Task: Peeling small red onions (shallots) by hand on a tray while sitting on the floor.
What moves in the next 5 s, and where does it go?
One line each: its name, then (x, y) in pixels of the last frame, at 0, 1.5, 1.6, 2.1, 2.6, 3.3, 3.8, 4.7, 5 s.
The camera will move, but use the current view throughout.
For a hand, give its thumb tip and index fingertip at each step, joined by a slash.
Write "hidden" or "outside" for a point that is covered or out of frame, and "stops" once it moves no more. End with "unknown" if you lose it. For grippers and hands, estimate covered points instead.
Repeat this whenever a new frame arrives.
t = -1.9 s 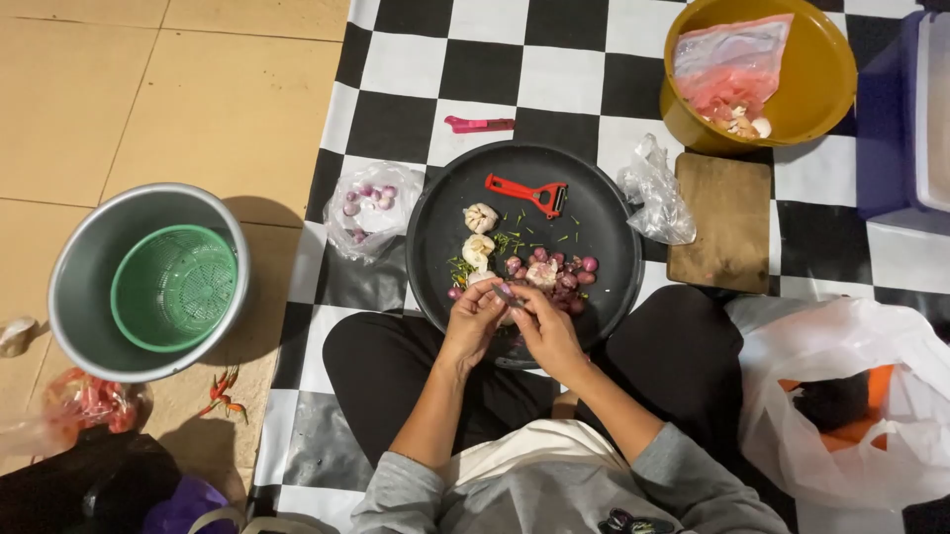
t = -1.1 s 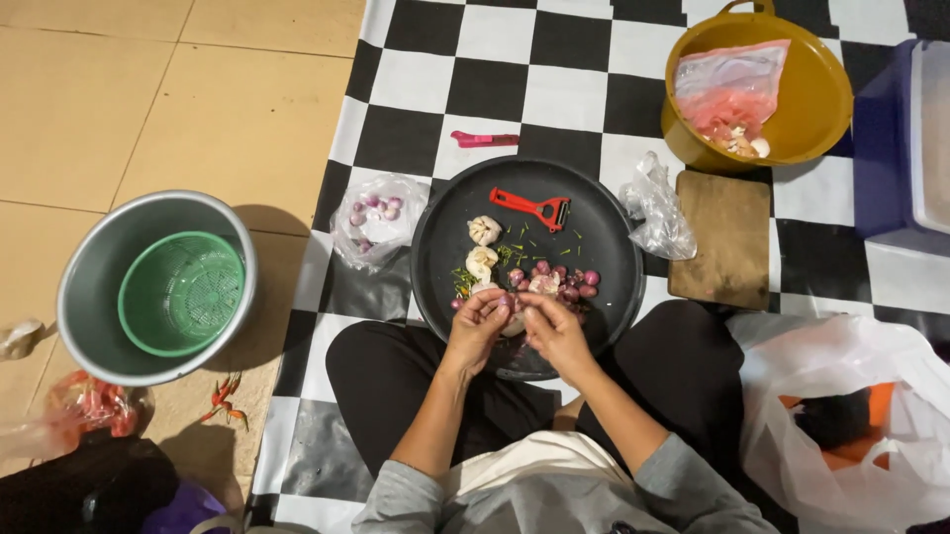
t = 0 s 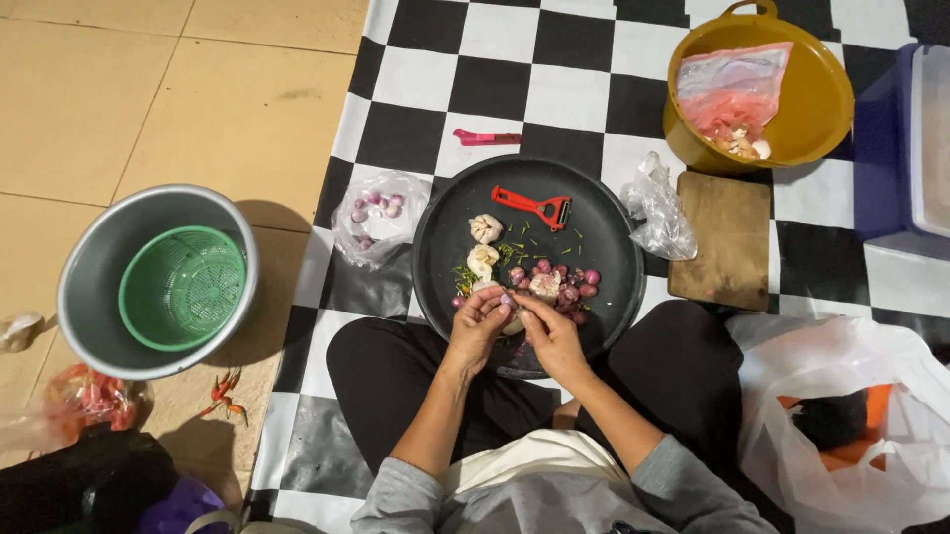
small knife with red-and-white handle: hidden hidden (562, 301) (524, 311) hidden hidden (592, 325) (561, 337) (549, 339)
small purple shallot: (505, 300) (512, 302) (510, 300) (505, 298) (509, 301) (384, 219) hidden hidden hidden
left hand: (509, 308)/(502, 291) (510, 309)/(512, 288) (509, 308)/(504, 279) (511, 307)/(506, 287) (508, 308)/(506, 287) (392, 224)/(370, 217) (505, 280)/(507, 268) (495, 284)/(509, 287) (517, 316)/(510, 292)
right hand: (522, 315)/(512, 297) (563, 291)/(557, 273) (562, 293)/(557, 277) (519, 320)/(510, 298) (541, 303)/(533, 288) (557, 299)/(560, 294) (593, 283)/(580, 282) (547, 300)/(540, 293) (534, 305)/(528, 293)

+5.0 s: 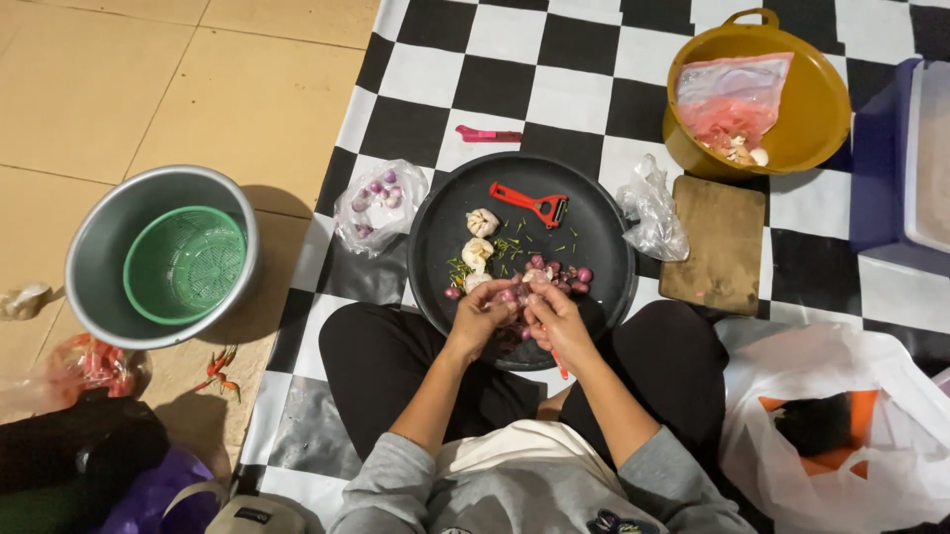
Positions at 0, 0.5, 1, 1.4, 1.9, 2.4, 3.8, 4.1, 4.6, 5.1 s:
small knife with red-and-white handle: (546, 331) (536, 312) (523, 309) (522, 307) (525, 309) (542, 333) stops
small purple shallot: (508, 297) (506, 291) (502, 291) (502, 290) (506, 291) (510, 293) (510, 293) (509, 293) (506, 294) (487, 287)
left hand: (516, 308)/(509, 285) (500, 298)/(500, 278) (501, 295)/(501, 281) (500, 294)/(500, 283) (503, 296)/(502, 283) (509, 301)/(506, 282) (510, 302)/(503, 285) (507, 298)/(501, 283) (504, 297)/(498, 283) (480, 290)/(483, 275)
right hand: (533, 296)/(528, 285) (532, 297)/(526, 285) (513, 315)/(509, 289) (513, 311)/(507, 289) (518, 309)/(513, 295) (529, 299)/(522, 292) (521, 305)/(516, 287) (524, 302)/(520, 287) (522, 303)/(518, 288) (539, 288)/(534, 290)

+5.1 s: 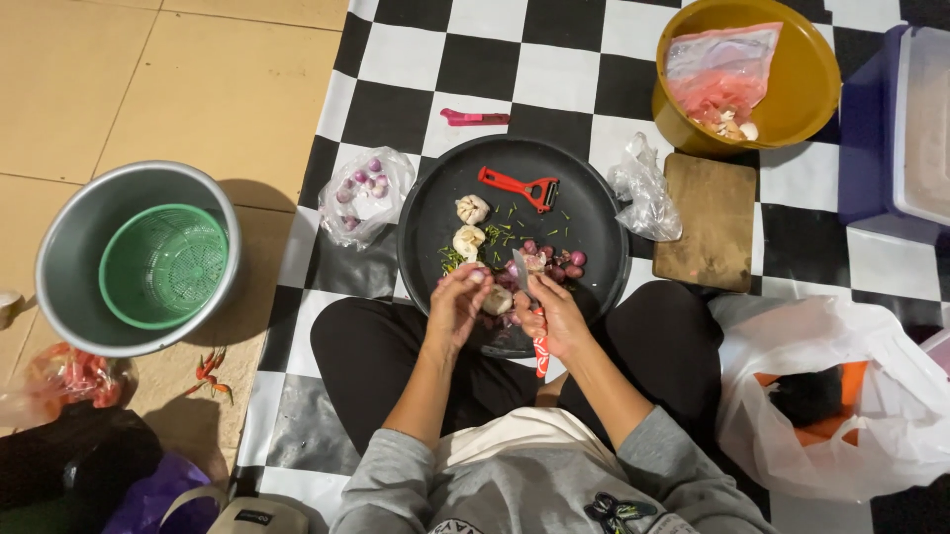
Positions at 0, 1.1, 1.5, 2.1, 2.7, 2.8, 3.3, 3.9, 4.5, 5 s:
small purple shallot: (478, 276) (498, 279) (501, 279) (501, 279) (499, 277) (500, 279) (498, 280) (489, 274) (488, 277) (499, 277)
left hand: (471, 279)/(474, 264) (496, 283)/(495, 276) (497, 282)/(497, 271) (497, 282)/(499, 273) (497, 285)/(495, 270) (494, 285)/(496, 270) (495, 284)/(499, 268) (482, 277)/(488, 264) (487, 281)/(489, 272) (491, 279)/(492, 267)
right hand: (531, 275)/(526, 277) (516, 290)/(506, 278) (519, 286)/(511, 272) (518, 287)/(509, 273) (519, 288)/(511, 273) (521, 286)/(515, 270) (523, 285)/(515, 270) (533, 282)/(526, 268) (504, 295)/(495, 273) (519, 284)/(512, 268)

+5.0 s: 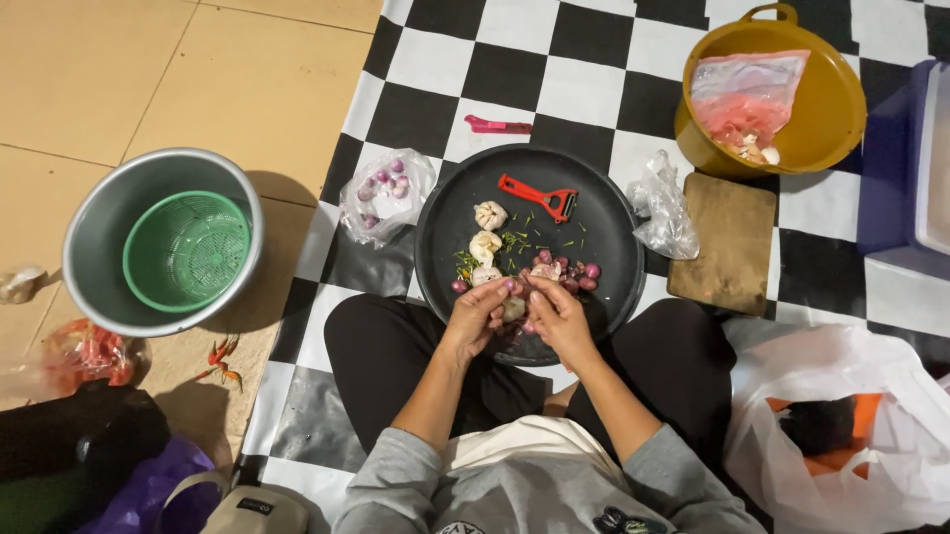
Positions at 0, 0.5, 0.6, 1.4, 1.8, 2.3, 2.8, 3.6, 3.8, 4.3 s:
small knife with red-and-white handle: (546, 314) (538, 310) (537, 311) (572, 329) (571, 319) (574, 309) hidden hidden hidden hidden
small purple shallot: (515, 286) (504, 287) (505, 286) (386, 197) hidden hidden hidden hidden hidden hidden
small purple shallot: hidden hidden hidden hidden (476, 223) (536, 259) (548, 279) (530, 274) stops
left hand: (507, 288)/(509, 276) (502, 292)/(503, 283) (503, 291)/(503, 282) (387, 195)/(386, 195) (469, 226)/(469, 205) (537, 271)/(534, 240) (546, 286)/(549, 263) (530, 281)/(527, 260) (537, 287)/(533, 262) (533, 283)/(526, 259)
right hand: (535, 295)/(528, 278) (519, 305)/(509, 285) (519, 304)/(508, 285) (560, 289)/(557, 287) (557, 283)/(555, 274) (565, 293)/(556, 280) (565, 303)/(561, 273) (564, 297)/(559, 284) (557, 299)/(551, 273) (561, 298)/(555, 269)

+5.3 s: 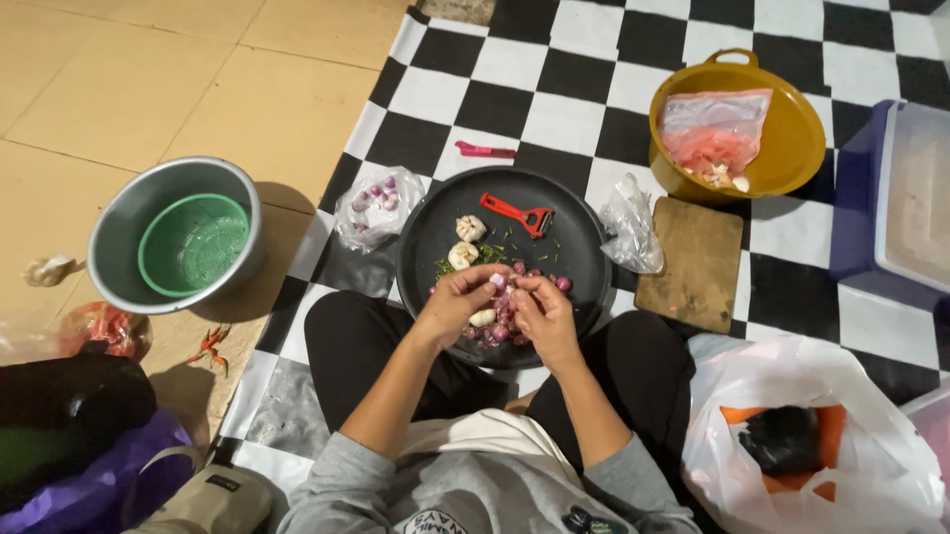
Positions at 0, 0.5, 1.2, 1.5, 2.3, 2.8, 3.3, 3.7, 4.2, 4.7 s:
small knife with red-and-white handle: (531, 314) (535, 323) (540, 322) (553, 322) (525, 308) (532, 324) (535, 322) (541, 316) (533, 314) (523, 312)
left hand: (497, 285)/(503, 268) (496, 288)/(505, 270) (506, 293)/(509, 270) (494, 283)/(496, 261) (499, 285)/(500, 272) (499, 289)/(499, 267) (501, 293)/(502, 271) (505, 295)/(513, 277) (492, 290)/(481, 259) (493, 295)/(481, 263)
right hand: (519, 292)/(515, 284) (530, 284)/(526, 281) (540, 278)/(533, 276) (552, 280)/(542, 271) (506, 297)/(500, 279) (525, 292)/(517, 280) (527, 291)/(521, 277) (536, 287)/(530, 272) (521, 297)/(521, 285) (505, 304)/(499, 285)

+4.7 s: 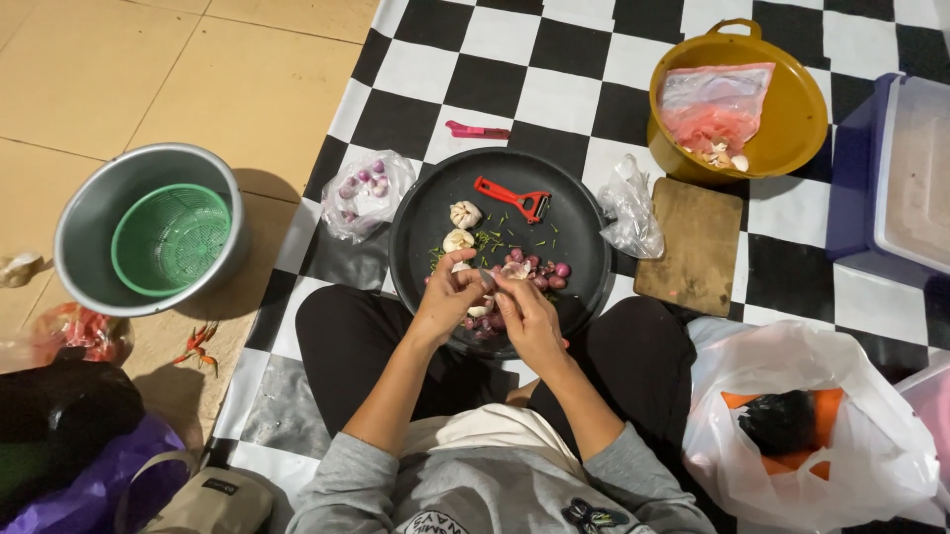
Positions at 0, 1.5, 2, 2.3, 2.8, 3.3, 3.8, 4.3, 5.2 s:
small knife with red-and-white handle: (517, 304) (548, 329) (547, 330) (546, 328) (546, 331) (540, 320) (524, 338) (517, 333) (545, 292)
few loose red chilies: (200, 352) (200, 352) (200, 352) (190, 352) (192, 357) (181, 349) (320, 329) (467, 308) hidden
left hand: (485, 287)/(472, 253) (237, 328)/(233, 338) (272, 343)/(277, 322) (233, 362)/(235, 358) (208, 365)/(200, 370) (188, 354)/(186, 357) (496, 315)/(504, 308) (486, 306)/(482, 297) outside
right hand: (497, 296)/(491, 277) (539, 287)/(535, 285) (537, 287)/(529, 287) (540, 286)/(531, 288) (537, 288)/(530, 284) (532, 285)/(525, 292) (511, 308)/(512, 316) (511, 291)/(510, 307) (534, 296)/(531, 305)

